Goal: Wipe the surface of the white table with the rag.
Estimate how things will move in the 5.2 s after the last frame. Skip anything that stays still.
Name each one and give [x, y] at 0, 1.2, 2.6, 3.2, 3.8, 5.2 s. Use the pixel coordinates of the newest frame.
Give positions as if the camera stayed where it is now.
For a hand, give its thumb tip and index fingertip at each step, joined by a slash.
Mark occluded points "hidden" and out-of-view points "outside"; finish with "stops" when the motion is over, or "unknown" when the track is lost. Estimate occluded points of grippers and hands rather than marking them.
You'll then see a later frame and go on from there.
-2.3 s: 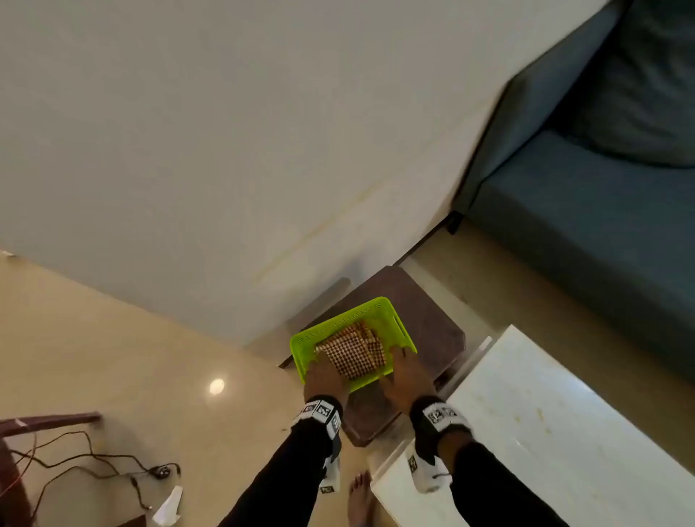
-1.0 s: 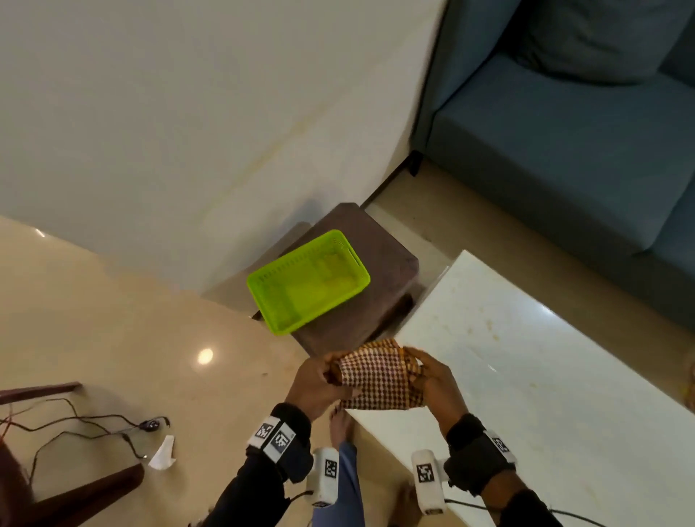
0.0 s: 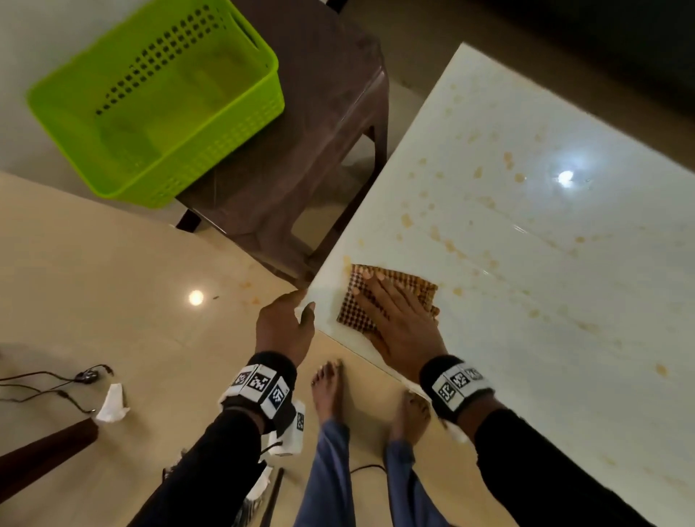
brown checkered rag: [386, 301] [347, 294] [402, 217] [400, 228] [426, 270] [378, 288]
left hand: [311, 303]/[305, 289] [293, 301]/[297, 291] [306, 264]/[306, 272] [324, 314]/[338, 237] [325, 329]/[346, 231] [331, 315]/[351, 224]
right hand: [366, 329]/[363, 289] [308, 310]/[316, 268] [372, 210]/[403, 184] [368, 220]/[400, 195] [392, 263]/[426, 238] [340, 289]/[365, 259]

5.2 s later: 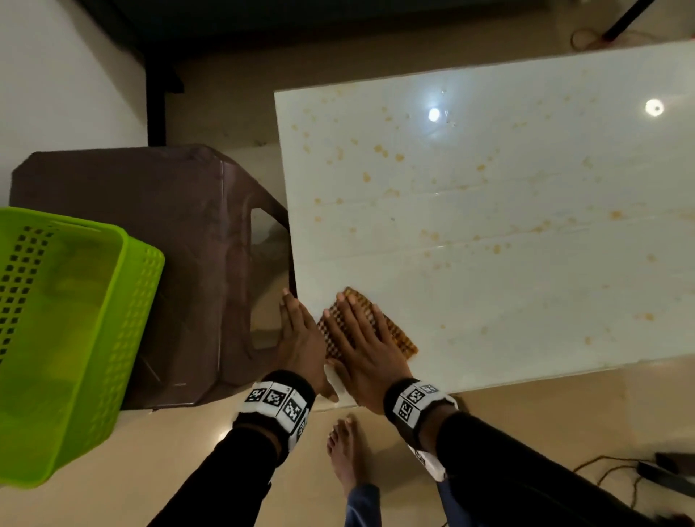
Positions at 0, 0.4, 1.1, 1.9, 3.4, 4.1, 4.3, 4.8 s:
brown checkered rag: [364, 331] [334, 247] [345, 215] [405, 266] [422, 354] [447, 238] [449, 282] [425, 258]
left hand: [344, 389]/[300, 299] [341, 349]/[332, 308] [329, 350]/[331, 317] [317, 282]/[314, 251] [328, 309]/[319, 253] [326, 326]/[320, 254] [329, 326]/[319, 254] [324, 288]/[321, 253]
right hand: [334, 359]/[334, 316] [303, 262]/[311, 223] [319, 233]/[325, 197] [377, 283]/[384, 245] [395, 375]/[400, 329] [418, 241]/[435, 208] [419, 288]/[437, 252] [394, 264]/[409, 230]

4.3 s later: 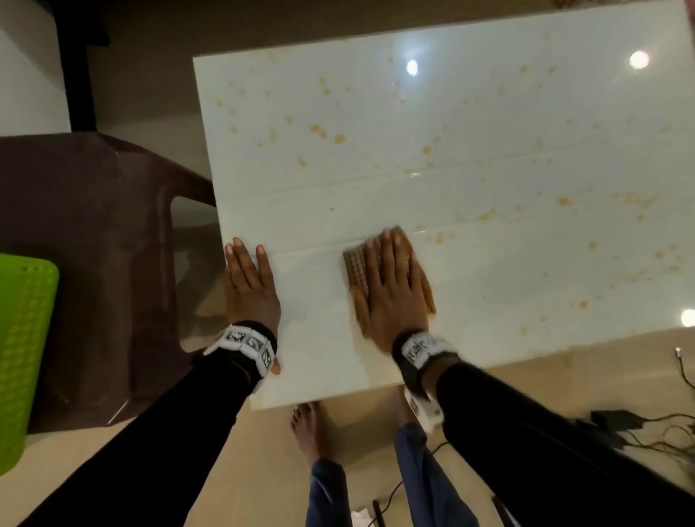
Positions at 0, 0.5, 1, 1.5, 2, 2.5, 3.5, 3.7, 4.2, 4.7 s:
brown checkered rag: [388, 277] [364, 253] [359, 264] [408, 273] [435, 267] [447, 283] [450, 303] [464, 313] [491, 290] [488, 232]
left hand: [270, 322]/[251, 251] [259, 286]/[253, 249] [259, 284]/[249, 248] [259, 287]/[249, 248] [354, 340]/[329, 233] [350, 323]/[329, 229] [368, 351]/[334, 228] [382, 335]/[343, 218] unknown
right hand: [357, 284]/[377, 245] [330, 260]/[348, 221] [326, 281]/[341, 238] [376, 285]/[395, 242] [402, 274]/[426, 236] [414, 291]/[435, 251] [418, 310]/[439, 267] [431, 318]/[456, 279] [461, 297]/[480, 259] [456, 236]/[477, 199]

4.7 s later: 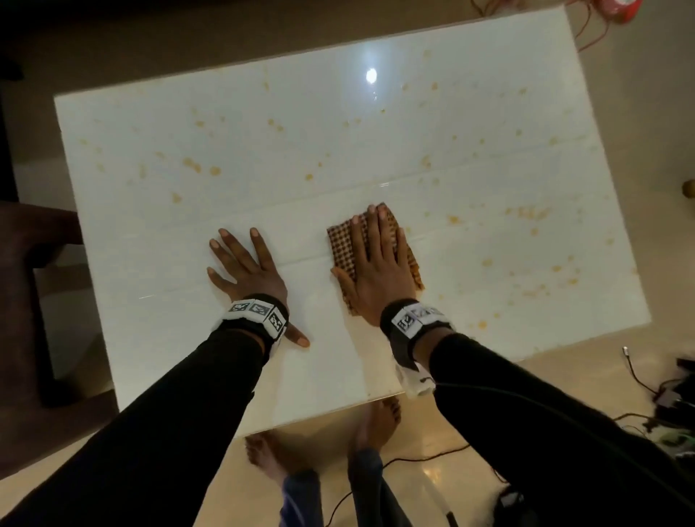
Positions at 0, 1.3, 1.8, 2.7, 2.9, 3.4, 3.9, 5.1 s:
brown checkered rag: [375, 256] [380, 240] [395, 234] [432, 349] [452, 327] [466, 325] [450, 284] [468, 226]
right hand: [339, 264]/[364, 223] [343, 245]/[370, 206] [359, 239]/[386, 200] [398, 365]/[423, 319] [419, 340]/[440, 295] [434, 343]/[447, 296] [419, 304]/[431, 257] [433, 229]/[464, 197]

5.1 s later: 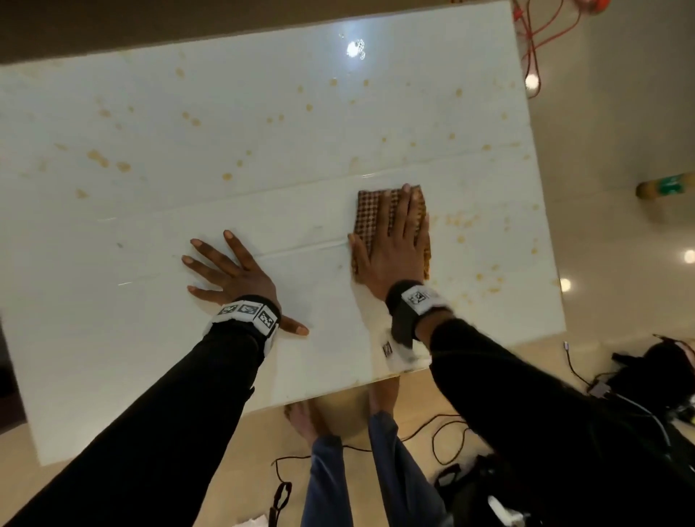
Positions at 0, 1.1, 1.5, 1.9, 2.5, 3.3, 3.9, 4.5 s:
brown checkered rag: [392, 233] [430, 265] [418, 212] [413, 213] [439, 185] [446, 334] [485, 280] [496, 241]
right hand: [355, 235]/[391, 202] [401, 274]/[428, 233] [385, 217]/[411, 178] [379, 220]/[403, 180] [408, 188]/[438, 150] [417, 344]/[440, 304] [458, 288]/[470, 246] [470, 246]/[489, 208]

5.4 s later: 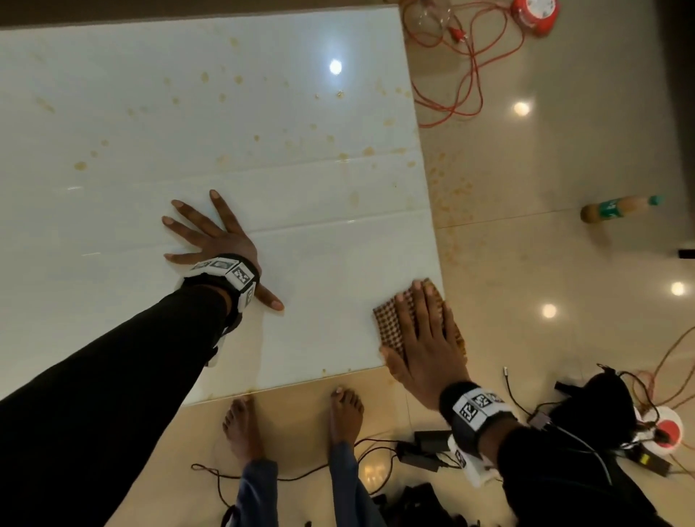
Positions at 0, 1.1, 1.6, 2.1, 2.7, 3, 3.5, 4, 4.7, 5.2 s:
brown checkered rag: [419, 327] [403, 177] [374, 173] [346, 183] [312, 201] [176, 234] [333, 241] [379, 319] [386, 71] [384, 130]
right hand: [388, 343]/[405, 299] [372, 177]/[400, 138] [337, 168]/[370, 135] [309, 179]/[341, 145] [272, 199]/[307, 163] [132, 245]/[155, 200] [296, 238]/[337, 210] [348, 319]/[379, 282] [356, 61]/[383, 33] [353, 132]/[374, 94]

